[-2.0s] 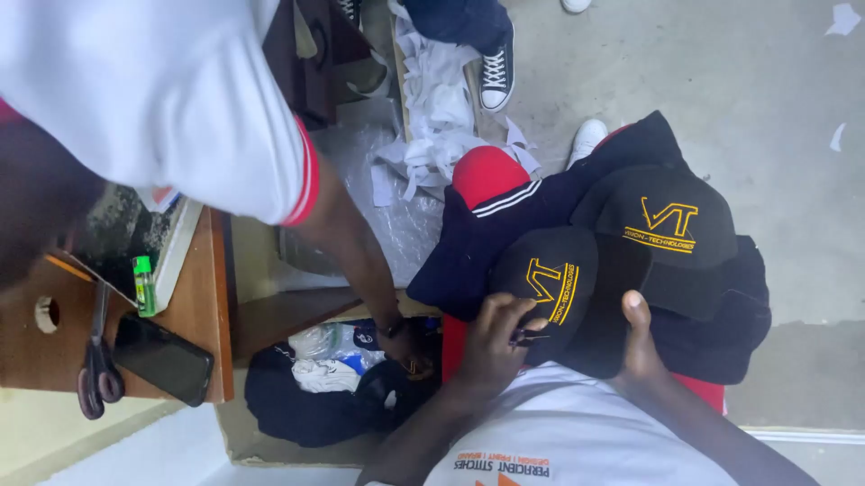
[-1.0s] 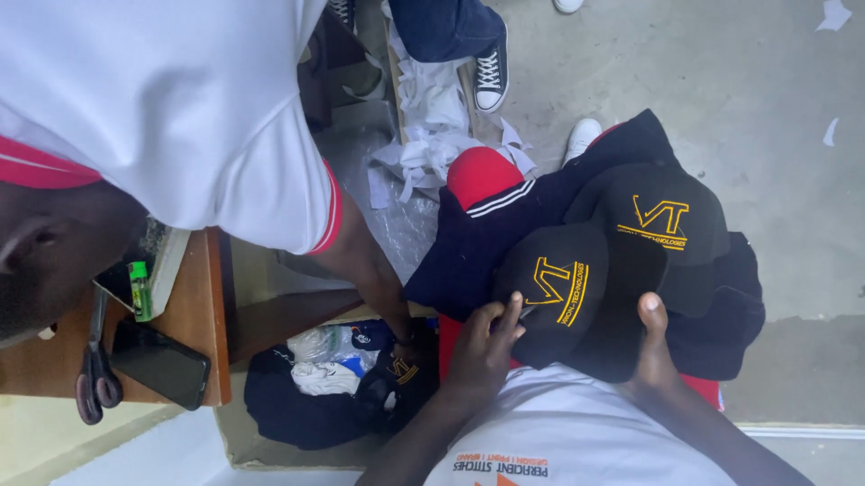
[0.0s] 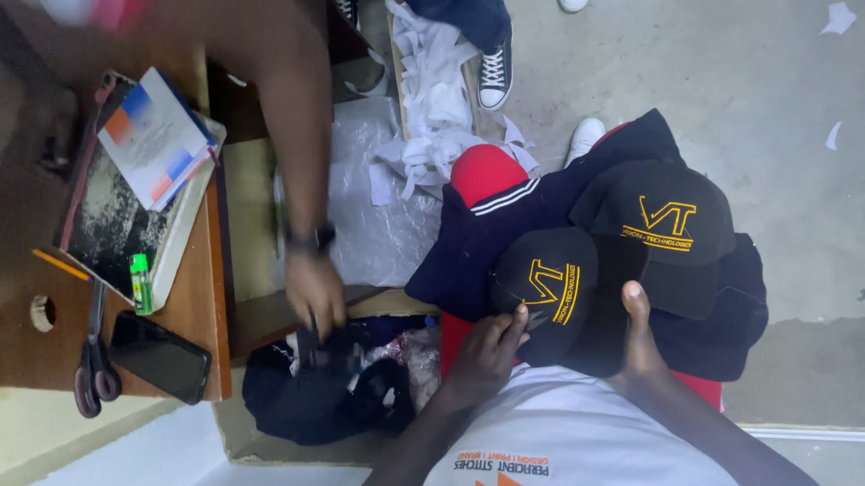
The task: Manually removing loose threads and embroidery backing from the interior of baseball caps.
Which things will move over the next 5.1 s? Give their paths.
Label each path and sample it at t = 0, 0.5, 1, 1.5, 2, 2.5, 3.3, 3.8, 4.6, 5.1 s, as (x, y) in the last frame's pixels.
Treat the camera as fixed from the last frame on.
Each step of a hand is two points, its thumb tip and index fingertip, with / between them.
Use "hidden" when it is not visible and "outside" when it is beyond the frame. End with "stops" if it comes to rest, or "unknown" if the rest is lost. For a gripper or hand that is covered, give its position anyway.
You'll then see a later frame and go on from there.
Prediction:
black cap with yellow VT logo: (568, 300) (562, 293) (556, 286) (564, 290) (562, 291) (567, 291) (570, 291) (569, 289) (540, 303) (493, 260)
small thread snips: (530, 319) (524, 307) (520, 300) (518, 300) (519, 301) hidden hidden hidden hidden (394, 289)
left hand: (524, 333)/(524, 307) (518, 320)/(516, 292) (520, 313)/(516, 285) (520, 312)/(516, 286) (516, 315)/(518, 290) (497, 314)/(498, 290) (506, 311)/(508, 288) (505, 310)/(508, 287) (503, 289)/(493, 218) (418, 289)/(408, 278)
right hand: (636, 283)/(595, 269) (633, 283)/(598, 266) (630, 279)/(599, 266) (651, 278)/(610, 270) (653, 269)/(604, 262) (653, 271)/(605, 264) (657, 266)/(612, 258) (661, 268)/(616, 253) (611, 287)/(613, 279) (658, 259)/(659, 239)

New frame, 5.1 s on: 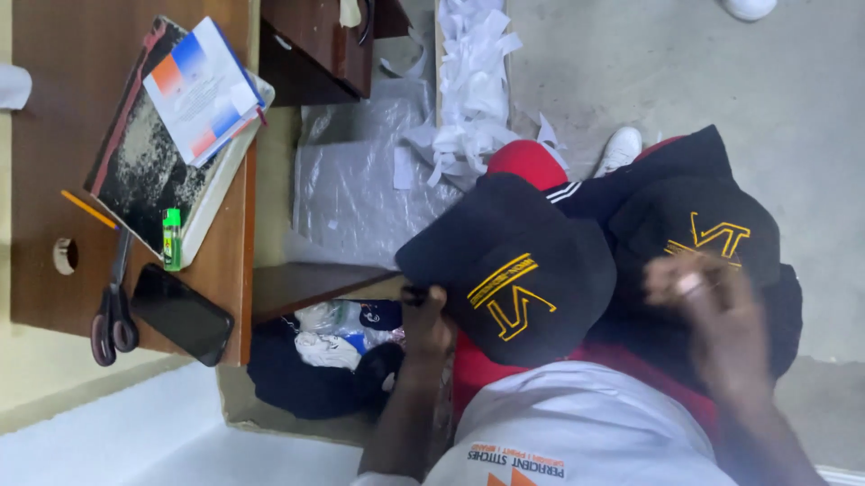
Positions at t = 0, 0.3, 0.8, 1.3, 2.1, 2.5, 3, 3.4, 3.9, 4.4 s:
black cap with yellow VT logo: (514, 270) (551, 283) (576, 277) (587, 281) (586, 284) (583, 285) (586, 281) (576, 280) (573, 291) (557, 274)
small thread snips: (414, 293) hidden hidden hidden (584, 346) (583, 341) (587, 337) (552, 326) (512, 314) (476, 302)
left hand: (438, 294)/(428, 283) (493, 307)/(485, 289) (544, 387)/(544, 339) (584, 369)/(582, 325) (579, 365)/(574, 328) (581, 356)/(572, 324) (584, 349)/(580, 322) (571, 417)/(552, 397) (506, 296)/(502, 256) (496, 292)/(483, 274)
right hand: (685, 280)/(687, 259) (621, 313)/(616, 300) (610, 308)/(603, 288) (615, 314)/(610, 295) (616, 320)/(606, 302) (609, 321)/(604, 302) (616, 318)/(610, 310) (625, 308)/(607, 286) (626, 297)/(606, 280) (582, 310)/(590, 286)

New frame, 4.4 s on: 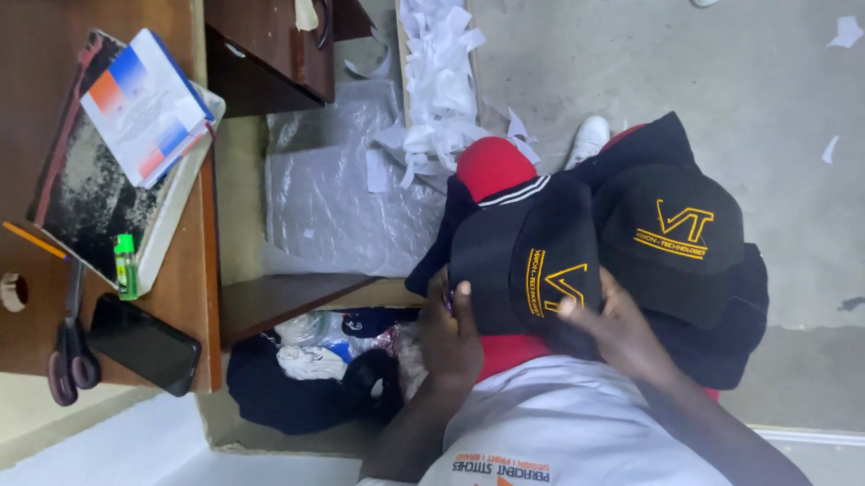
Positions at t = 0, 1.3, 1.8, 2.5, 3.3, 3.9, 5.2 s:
black cap with yellow VT logo: (530, 265) (525, 284) (526, 283) (513, 284) (525, 305) (528, 308) (521, 305)
small thread snips: (449, 297) hidden hidden hidden (526, 342) (521, 345) hidden
left hand: (468, 286)/(455, 267) (525, 312)/(526, 281) (534, 306)/(531, 289) (529, 322)/(514, 276) (525, 356)/(530, 331) (524, 357)/(523, 339) (420, 280)/(427, 259)
right hand: (556, 300)/(563, 275) (552, 291)/(547, 286) (555, 285)/(551, 287) (522, 344)/(538, 292) (552, 319)/(542, 294) (549, 314)/(544, 297) (555, 314)/(550, 284)

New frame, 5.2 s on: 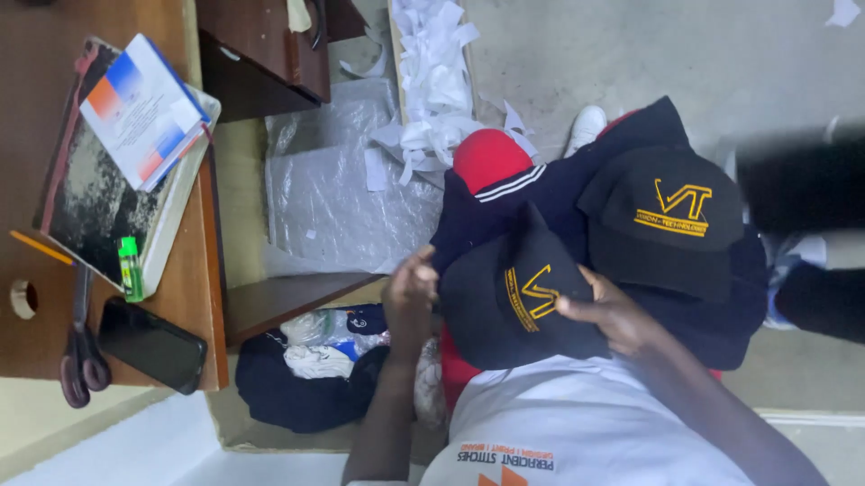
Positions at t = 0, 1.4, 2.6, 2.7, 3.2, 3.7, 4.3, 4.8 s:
black cap with yellow VT logo: (522, 294) (505, 279) (506, 276) (507, 277) (518, 299) (556, 305) (539, 332) (554, 349)
small thread snips: hidden hidden (492, 265) (511, 257) hidden hidden (415, 322) (421, 324)
left hand: (420, 268)/(428, 249) (529, 297)/(499, 272) (481, 243)/(483, 234) (511, 249)/(510, 240) (507, 249)/(464, 207) (503, 322)/(507, 321) (439, 311)/(442, 302) (448, 319)/(456, 300)
right hand: (555, 303)/(551, 274) (551, 304)/(550, 302) (582, 350)/(588, 356) (565, 330)/(569, 316) (553, 282)/(553, 250) (550, 307)/(550, 304) (576, 326)/(565, 326) (594, 354)/(594, 329)

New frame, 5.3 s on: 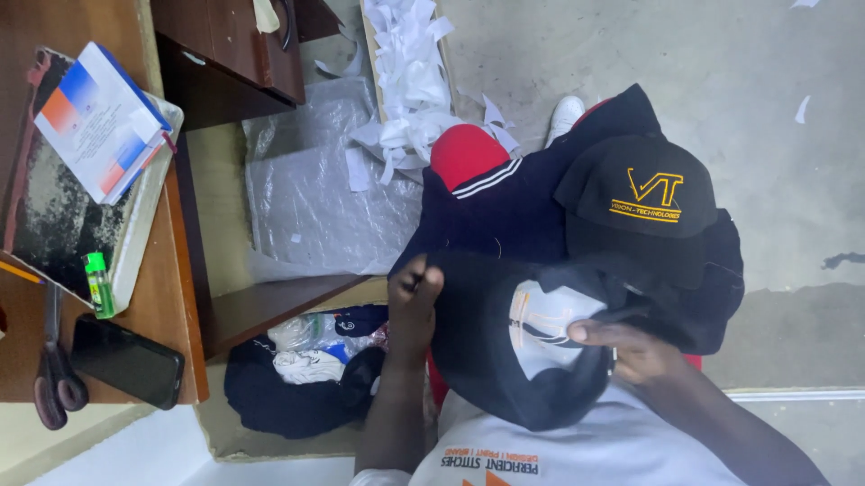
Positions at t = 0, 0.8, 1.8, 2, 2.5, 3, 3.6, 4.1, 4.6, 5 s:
black cap with yellow VT logo: (535, 335) (554, 304) (555, 310) (554, 312) (554, 311) (560, 313) (562, 313) (560, 310) (557, 302) (559, 293)
small thread snips: (411, 283) (549, 340) (557, 337) (560, 338) (557, 339) (561, 342) (562, 343) (564, 341) stops
left hand: (438, 272)/(442, 280) (553, 359)/(539, 310) (558, 354)/(544, 307) (559, 359)/(546, 310) (557, 358)/(551, 312) (558, 362)/(551, 316) (559, 362)/(555, 317) (565, 362)/(557, 315) stops
right hand: (604, 364)/(577, 338) (591, 373)/(586, 327) (598, 323)/(571, 330) (602, 324)/(575, 330) (601, 327)/(579, 342) (606, 329)/(583, 333) (609, 332)/(582, 336) (589, 373)/(590, 328) stops

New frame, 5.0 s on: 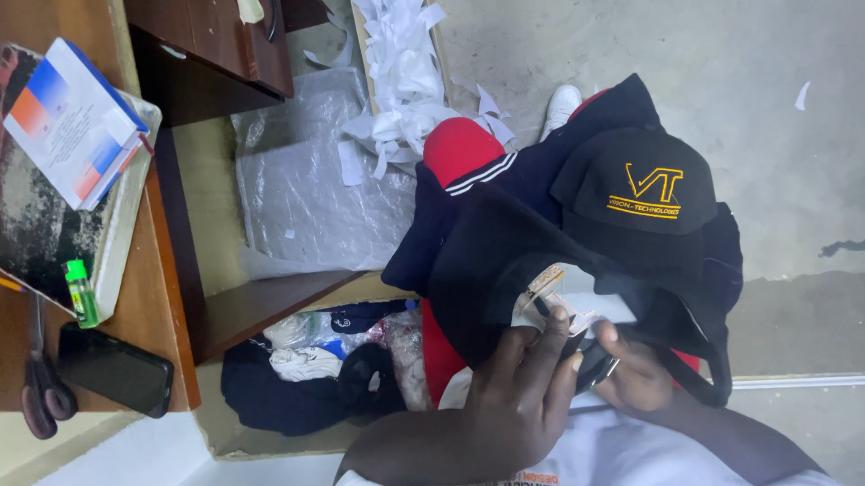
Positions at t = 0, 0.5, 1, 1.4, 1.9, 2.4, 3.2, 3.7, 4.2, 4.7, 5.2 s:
black cap with yellow VT logo: (560, 289) (557, 292) (558, 298) (558, 303) (554, 306) (550, 313) (558, 316) stops
small thread snips: (573, 343) (567, 328) (566, 345) (563, 340) (559, 339) (555, 340) (555, 344) (553, 342) (555, 335) (549, 337) (555, 344)
left hand: (572, 363)/(560, 313) (562, 349)/(561, 309) (568, 362)/(556, 318) (564, 361)/(548, 311) (559, 359)/(545, 313) (554, 357)/(539, 314) (555, 361)/(539, 315) (552, 361)/(537, 313) (551, 350)/(538, 309) (551, 361)/(540, 313) (558, 358)/(539, 314)
right hand: (596, 367)/(590, 336) (608, 330)/(588, 340) (608, 322)/(573, 321) (609, 320)/(580, 327) (607, 321)/(590, 335) (600, 322)/(581, 327) (606, 318)/(576, 324) (607, 315)/(581, 318) (608, 321)/(585, 326) (609, 322)/(584, 325) (609, 319)/(577, 328)

